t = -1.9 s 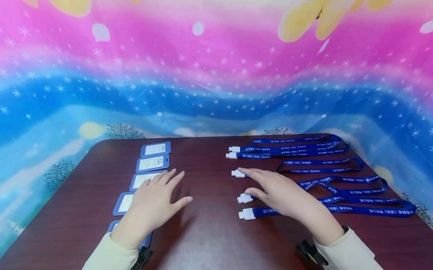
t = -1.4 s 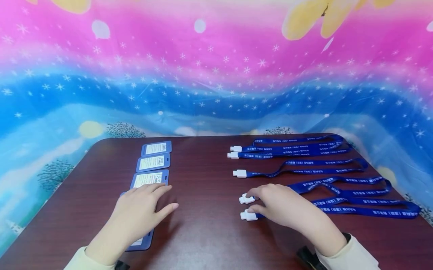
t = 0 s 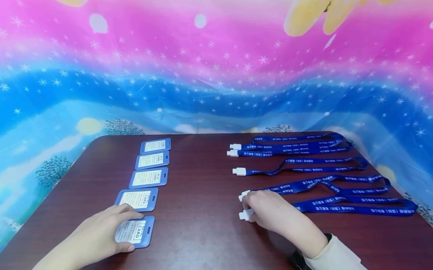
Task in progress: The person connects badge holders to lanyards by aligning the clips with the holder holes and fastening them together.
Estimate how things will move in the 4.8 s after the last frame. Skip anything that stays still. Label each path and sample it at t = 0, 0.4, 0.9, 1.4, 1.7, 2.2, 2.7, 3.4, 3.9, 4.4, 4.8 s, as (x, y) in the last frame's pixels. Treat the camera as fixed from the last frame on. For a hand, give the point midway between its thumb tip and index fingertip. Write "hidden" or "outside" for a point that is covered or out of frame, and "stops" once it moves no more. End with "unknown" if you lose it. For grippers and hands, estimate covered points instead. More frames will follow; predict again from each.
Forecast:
blue badge holder: (131, 232) (136, 230) (144, 229) (146, 229) (146, 229) (151, 228) (161, 225) stops
blue lanyard with white clip: (332, 208) (332, 208) (328, 209) (320, 209) (316, 209) (316, 209) (316, 209) (314, 208) (300, 210) (288, 210) (279, 211)
left hand: (142, 236) (146, 236) (156, 234) (157, 234) (157, 235) (162, 233) (171, 229) stops
right hand: (249, 218) (248, 218) (245, 217) (237, 217) (232, 216) (232, 216) (234, 216) (231, 217) (217, 217) (204, 220) (194, 220)

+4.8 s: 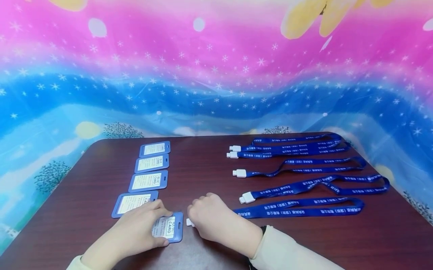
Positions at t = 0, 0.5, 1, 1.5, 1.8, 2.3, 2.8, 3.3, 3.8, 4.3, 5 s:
left hand: (172, 232) (171, 233) (172, 233) (172, 232) (173, 232) (173, 231) (172, 227) (170, 214) (172, 197) (170, 195) (159, 189)
right hand: (194, 222) (189, 223) (189, 224) (190, 221) (189, 221) (189, 221) (187, 221) (193, 212) (209, 202) (233, 179) (249, 195)

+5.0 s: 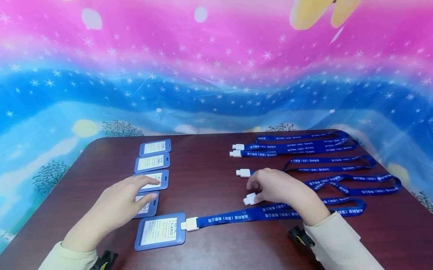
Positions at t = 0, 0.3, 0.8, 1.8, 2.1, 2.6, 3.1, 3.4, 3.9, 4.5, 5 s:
blue badge holder: (137, 206) (137, 206) (138, 205) (150, 202) (156, 201) (160, 202) stops
blue lanyard with white clip: (329, 182) (329, 182) (329, 182) (330, 183) (329, 183) (325, 184) (314, 186) (306, 186) (292, 185) (274, 186) (268, 188)
left hand: (160, 191) (157, 191) (146, 202) (159, 203) (165, 204) stops
right hand: (253, 197) (250, 201) (250, 201) (249, 201) (249, 200) (245, 198) (234, 198) (226, 195) (212, 194) (195, 195) (187, 198)

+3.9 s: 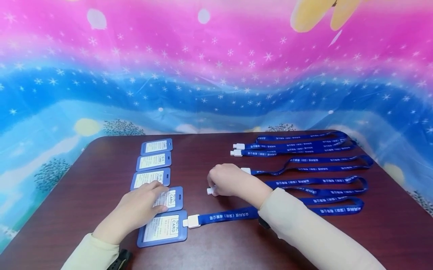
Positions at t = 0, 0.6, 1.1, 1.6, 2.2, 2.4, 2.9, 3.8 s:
blue lanyard with white clip: (292, 184) (275, 185) (268, 186) stops
left hand: (169, 202) (170, 203) (169, 203) (172, 203) (173, 202) (172, 202) (172, 201) (171, 192)
right hand: (213, 192) (197, 194) (189, 197) (189, 196) (188, 195) (187, 197) (187, 197) (188, 189)

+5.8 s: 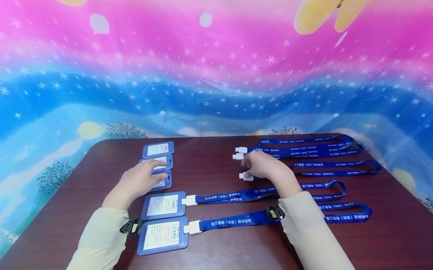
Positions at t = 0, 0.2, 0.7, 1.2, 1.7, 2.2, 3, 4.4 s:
blue badge holder: (154, 181) (154, 181) (154, 180) (160, 180) (167, 180) stops
blue lanyard with white clip: (313, 169) (312, 169) (312, 169) (312, 169) (307, 170) (301, 172) (281, 173) (262, 173)
left hand: (168, 171) (166, 172) (162, 179) (168, 181) (172, 181) (170, 183) (170, 183) (174, 184)
right hand: (245, 171) (245, 175) (246, 178) (246, 179) (240, 179) (232, 182) (209, 177) (188, 177)

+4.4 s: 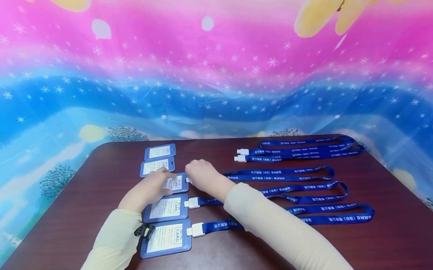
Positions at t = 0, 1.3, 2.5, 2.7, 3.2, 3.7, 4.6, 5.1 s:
blue badge holder: (158, 167) (158, 167) (158, 167) (158, 167) (158, 167) (159, 165) (167, 164) (167, 164)
blue lanyard with white clip: (303, 154) (303, 154) (303, 154) (303, 153) (303, 154) (303, 154) (298, 154) (289, 154)
left hand: (176, 186) (173, 180) (174, 176) (175, 174) (166, 164) (167, 163) (176, 164) (176, 164)
right hand: (190, 179) (197, 169) (241, 156) (241, 158) (242, 160) (242, 159) (235, 161) (224, 161)

